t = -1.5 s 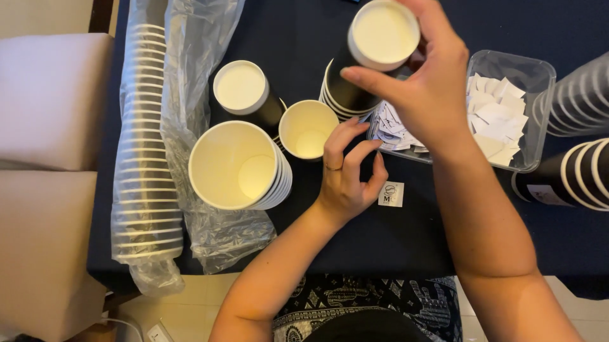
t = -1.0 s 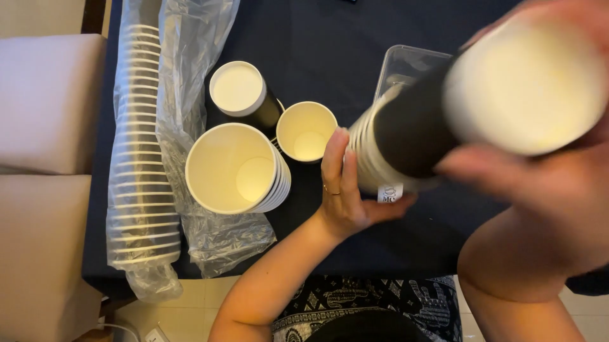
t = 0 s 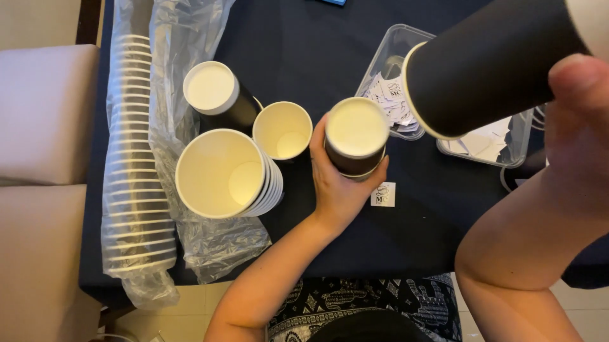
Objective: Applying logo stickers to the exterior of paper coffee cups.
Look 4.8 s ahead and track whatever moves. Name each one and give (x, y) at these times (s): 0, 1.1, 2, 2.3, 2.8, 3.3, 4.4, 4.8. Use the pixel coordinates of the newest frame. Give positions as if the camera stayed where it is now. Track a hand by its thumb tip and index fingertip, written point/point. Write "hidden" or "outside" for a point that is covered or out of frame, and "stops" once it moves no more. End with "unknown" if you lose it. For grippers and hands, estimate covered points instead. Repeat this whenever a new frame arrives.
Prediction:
stack of black paper cups: (356, 143) (364, 120) stops
black paper cup: (504, 62) (374, 197) (419, 186) (429, 169) stops
black paper cup: (357, 136) (367, 112) stops
white MC logo sticker: (383, 195) hidden (484, 176) (434, 195) (405, 183) stops
left hand: (384, 161)/(324, 120) (396, 247)/(344, 152) (428, 214)/(413, 156) (421, 219)/(413, 191) (407, 201)/(399, 174) (408, 206)/(397, 177) stops
right hand: (562, 74)/(567, 22) (417, 131)/(423, 119) (499, 165)/(509, 158) (442, 189)/(464, 179) (421, 205)/(421, 200) (426, 206)/(422, 204) stops

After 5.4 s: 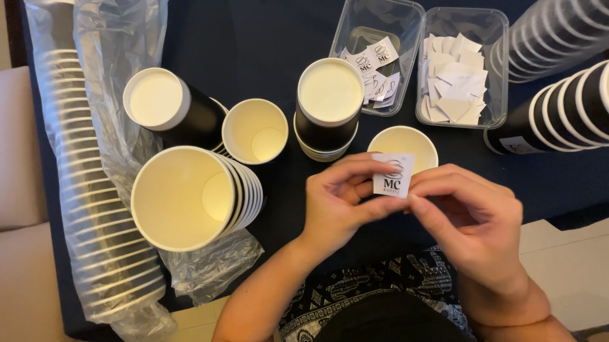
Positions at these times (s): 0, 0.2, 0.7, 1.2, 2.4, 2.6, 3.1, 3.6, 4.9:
black paper cup: (403, 154) (403, 154) (403, 154) (403, 154) (403, 154) (403, 154) (420, 178) (407, 163) (413, 176)
white MC logo sticker: (392, 175) (400, 170) (463, 94) (415, 160) (408, 172) (437, 144) (524, 61) (566, 94) (423, 198)
left hand: (398, 206)/(390, 171) (396, 198)/(392, 181) (373, 181)/(366, 172) (390, 190)/(396, 180) (403, 203)/(398, 190) (381, 206)/(369, 179) (421, 224)/(381, 134) (376, 186)/(369, 130) (397, 201)/(385, 147)
right hand: (409, 196)/(408, 202) (405, 200)/(401, 198) (489, 110)/(485, 116) (421, 183)/(419, 184) (428, 176)/(434, 173) (451, 171)/(479, 133) (431, 199)/(459, 119) (407, 207)/(534, 130) (436, 195)/(450, 201)

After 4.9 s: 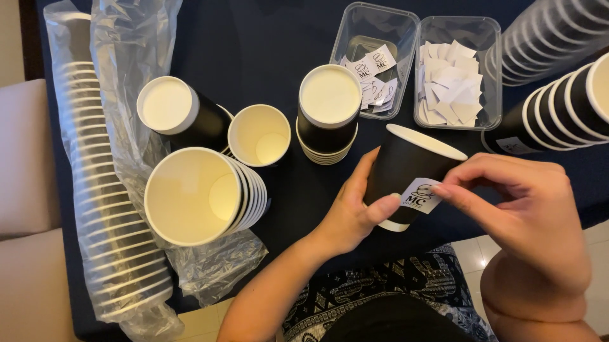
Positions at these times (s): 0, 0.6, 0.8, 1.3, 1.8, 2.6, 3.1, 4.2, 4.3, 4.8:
black paper cup: (413, 176) (415, 182) (414, 181) (410, 178) (418, 167) (240, 108) (255, 131) stops
white MC logo sticker: (422, 195) (423, 199) (421, 193) (413, 185) (407, 208) (244, 147) hidden hidden hidden hidden
white MC logo sticker: hidden hidden hidden hidden hidden hidden hidden (389, 154) (387, 158) (374, 163)
left hand: (397, 199)/(385, 148) (404, 195)/(393, 153) (400, 190)/(397, 155) (390, 182)/(398, 153) (373, 205)/(379, 142) (364, 187)/(383, 182) (367, 157)/(400, 157) (386, 170)/(385, 152) (381, 167)/(385, 155) (386, 174)/(378, 161)
right hand: (434, 191)/(447, 197) (414, 168)/(464, 199) (401, 192)/(463, 205) (413, 189)/(452, 199) (422, 201)/(481, 113) (226, 146)/(249, 108) (362, 69)/(379, 61) (396, 150)/(408, 135) (397, 154)/(405, 148) (399, 172)/(398, 171)

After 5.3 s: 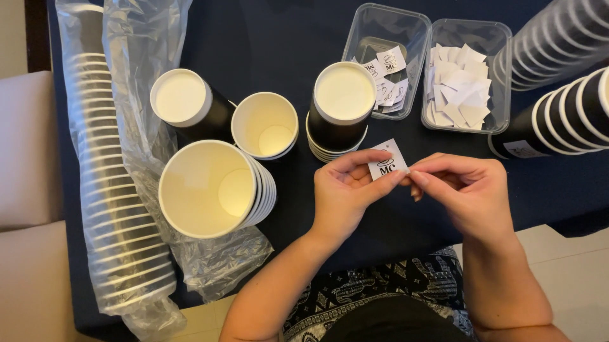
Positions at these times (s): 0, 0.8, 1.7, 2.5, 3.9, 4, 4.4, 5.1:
black paper cup: (342, 104) (342, 104) (342, 104) (342, 104) (518, 155) (510, 176) (429, 199) (426, 188)
white MC logo sticker: (385, 161) (388, 163) (408, 161) (421, 128) hidden hidden (590, 243) (435, 209)
white sticker backing paper: hidden hidden (465, 102) (482, 100) stops
left hand: (398, 178)/(388, 157) (400, 182)/(391, 159) (392, 176)/(387, 173) (399, 185)/(361, 172) (421, 235)/(383, 226) (433, 248)/(407, 207) (426, 246)/(417, 153) (420, 202)/(406, 149)
right hand: (413, 177)/(409, 177) (415, 180)/(411, 181) (486, 119)/(485, 122) (427, 142)/(441, 131) (506, 226)/(591, 131) (492, 231)/(577, 164) (437, 237)/(517, 186) (456, 208)/(461, 210)

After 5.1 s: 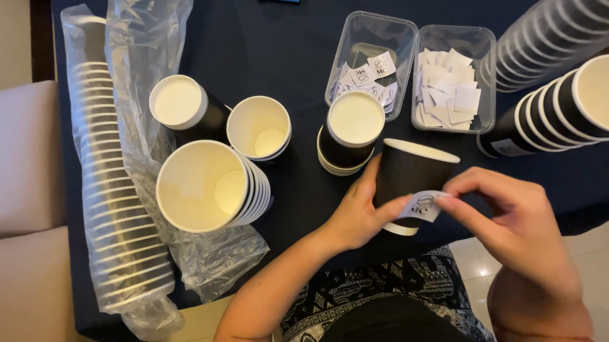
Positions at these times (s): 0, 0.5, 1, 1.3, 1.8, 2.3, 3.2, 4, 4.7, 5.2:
black paper cup: (412, 184) (412, 185) (410, 187) (408, 187) (408, 183) (416, 185) (250, 98) (254, 124) stops
white MC logo sticker: (422, 205) (416, 198) (415, 196) (410, 195) (409, 195) (417, 200) hidden hidden hidden hidden
white MC logo sticker: hidden hidden hidden hidden hidden hidden hidden hidden (399, 66) (419, 156)
left hand: (408, 198)/(395, 149) (395, 195)/(392, 151) (397, 186)/(393, 147) (388, 183)/(395, 152) (387, 190)/(379, 143) (399, 195)/(385, 143) (395, 177)/(399, 165) (396, 177)/(397, 153) (398, 182)/(403, 156) (410, 192)/(416, 168)
right hand: (442, 204)/(447, 206) (432, 194)/(442, 202) (425, 191)/(442, 202) (409, 208)/(453, 205) (423, 173)/(447, 201) (453, 178)/(460, 182) (228, 139)/(257, 55) (395, 57)/(385, 57) (416, 60)/(414, 57) (428, 148)/(414, 134)

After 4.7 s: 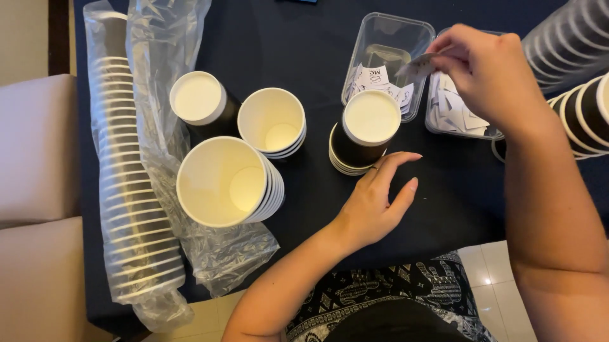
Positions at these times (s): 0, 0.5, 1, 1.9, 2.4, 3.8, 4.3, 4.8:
white MC logo sticker: (417, 66) (435, 158) (401, 169) (399, 167) (402, 169) (418, 172) (421, 177) (421, 58)
left hand: (412, 183)/(418, 157) (425, 193)/(433, 169) (405, 183)/(394, 167) (410, 188)/(393, 169) (412, 193)/(396, 169) (395, 183)/(395, 178) (409, 194)/(400, 184) (401, 168)/(332, 127)
right hand: (434, 60)/(432, 58) (445, 150)/(430, 136) (424, 188)/(422, 184) (424, 188)/(425, 188) (427, 188)/(428, 190) (493, 126)/(494, 131) (447, 183)/(435, 175) (394, 148)/(441, 76)

